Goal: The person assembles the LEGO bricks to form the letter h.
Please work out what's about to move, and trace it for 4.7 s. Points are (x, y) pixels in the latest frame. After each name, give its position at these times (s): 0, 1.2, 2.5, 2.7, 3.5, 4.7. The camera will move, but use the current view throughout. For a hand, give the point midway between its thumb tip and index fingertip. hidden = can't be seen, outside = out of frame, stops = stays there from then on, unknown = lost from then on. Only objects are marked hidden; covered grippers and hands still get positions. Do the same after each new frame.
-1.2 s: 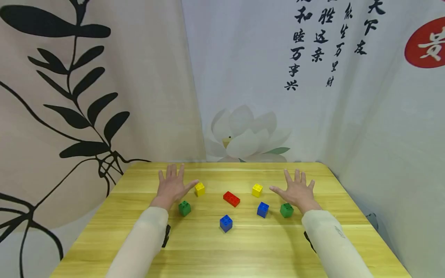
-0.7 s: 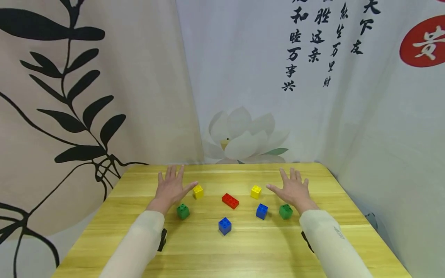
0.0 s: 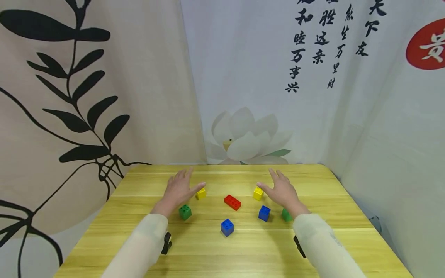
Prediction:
green square brick: (185, 212) (185, 212) (185, 211) (185, 211) (186, 212) (212, 208)
blue square brick: (227, 227) (227, 227) (227, 226) (228, 225) (222, 222) (219, 222)
left hand: (195, 175) (186, 190) (180, 209) (180, 212) (181, 212) (209, 206)
right hand: (260, 176) (229, 207) (224, 226) (224, 226) (219, 220) (217, 219)

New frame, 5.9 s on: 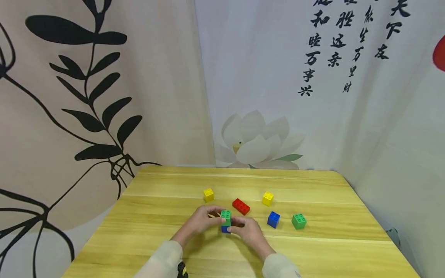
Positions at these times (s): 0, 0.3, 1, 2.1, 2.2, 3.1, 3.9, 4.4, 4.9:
left hand: (222, 215) (223, 215) (221, 215) (214, 203) (215, 200) (244, 186) (266, 207) (270, 212) (271, 215)
right hand: (223, 224) (223, 224) (222, 223) (228, 215) (230, 211) (276, 191) (304, 208) (301, 218) (297, 220)

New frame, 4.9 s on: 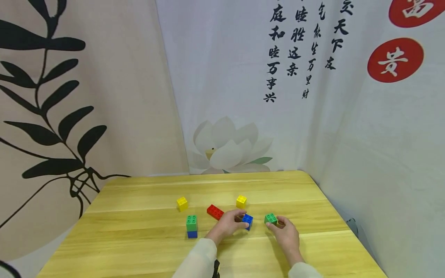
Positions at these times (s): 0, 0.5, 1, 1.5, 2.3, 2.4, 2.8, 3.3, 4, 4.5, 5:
blue square brick: (248, 222) (247, 224) (243, 227) (242, 228) (242, 232) (243, 232) (243, 232) (242, 232) (241, 233) (240, 233) (237, 233)
green square brick: (270, 220) (271, 220) (268, 219) (253, 215) (243, 220) stops
left hand: (243, 217) (242, 222) (238, 226) (238, 227) (237, 228) (237, 228) (238, 228) (237, 228) (236, 228) (233, 225) (227, 208)
right hand: (268, 220) (268, 220) (265, 219) (250, 213) (240, 218) (239, 218) (238, 219) (238, 218) (236, 219) (238, 216) (238, 202)

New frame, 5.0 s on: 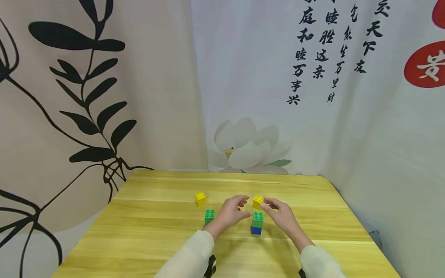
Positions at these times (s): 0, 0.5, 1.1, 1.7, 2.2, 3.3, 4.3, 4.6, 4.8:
green square brick: (209, 216) (209, 216) (209, 216) (209, 216) (209, 216) (209, 216) (216, 217) (220, 216) (223, 215)
blue square brick: (211, 227) (211, 227) (211, 227) (211, 227) (211, 227) (211, 227) (215, 228) (220, 227) (223, 227)
red rectangular brick: (233, 208) (233, 208) (233, 208) (233, 208) (234, 209) (232, 209) (227, 194) (236, 187) (242, 187)
left hand: (247, 205) (232, 188) (214, 182) (203, 197) (202, 206) (205, 212) (212, 214) (215, 213) (218, 213)
right hand: (258, 200) (250, 192) (230, 188) (227, 202) (231, 206) (229, 213) (227, 197) (236, 190) (243, 189)

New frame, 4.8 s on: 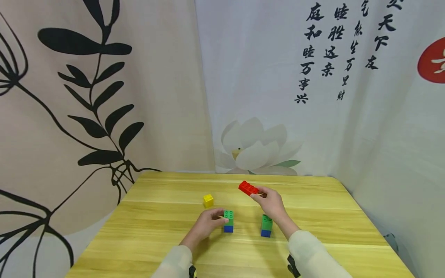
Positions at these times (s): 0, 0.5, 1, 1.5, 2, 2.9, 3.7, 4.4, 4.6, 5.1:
green square brick: (229, 218) (239, 219) (247, 219) (252, 220) (253, 222) stops
blue square brick: (229, 229) (239, 229) (247, 231) (252, 231) stops
red rectangular brick: (248, 189) (257, 196) (258, 203) (260, 207) (260, 212) stops
left hand: (224, 215) (234, 216) (242, 216) (248, 217) (248, 217) (249, 212) stops
right hand: (249, 191) (258, 197) (259, 204) (260, 208) (260, 211) (259, 213) (259, 214) stops

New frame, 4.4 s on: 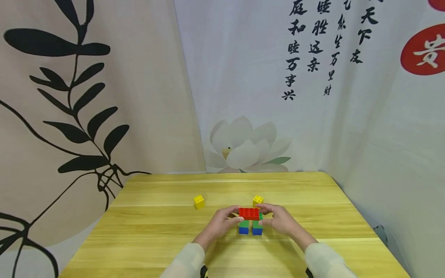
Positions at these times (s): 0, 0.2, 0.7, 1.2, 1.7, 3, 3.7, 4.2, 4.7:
green square brick: (244, 224) (244, 224) (245, 224) (243, 223) (243, 223) (225, 225) stops
blue square brick: (243, 231) (244, 231) (244, 231) (243, 230) (243, 230) (225, 231) (222, 232) stops
blue square brick: (257, 232) (257, 231) (257, 232) (257, 231) (257, 231) (238, 231) (235, 232) stops
green square brick: (257, 223) (258, 223) (258, 223) (258, 224) (258, 224) (238, 224) stops
red rectangular brick: (249, 214) (249, 214) (249, 214) (248, 213) (249, 213) (229, 214) stops
left hand: (240, 213) (239, 213) (240, 213) (239, 212) (239, 213) (221, 215) (217, 216) stops
right hand: (252, 213) (254, 213) (253, 213) (250, 212) (249, 212) (231, 214) stops

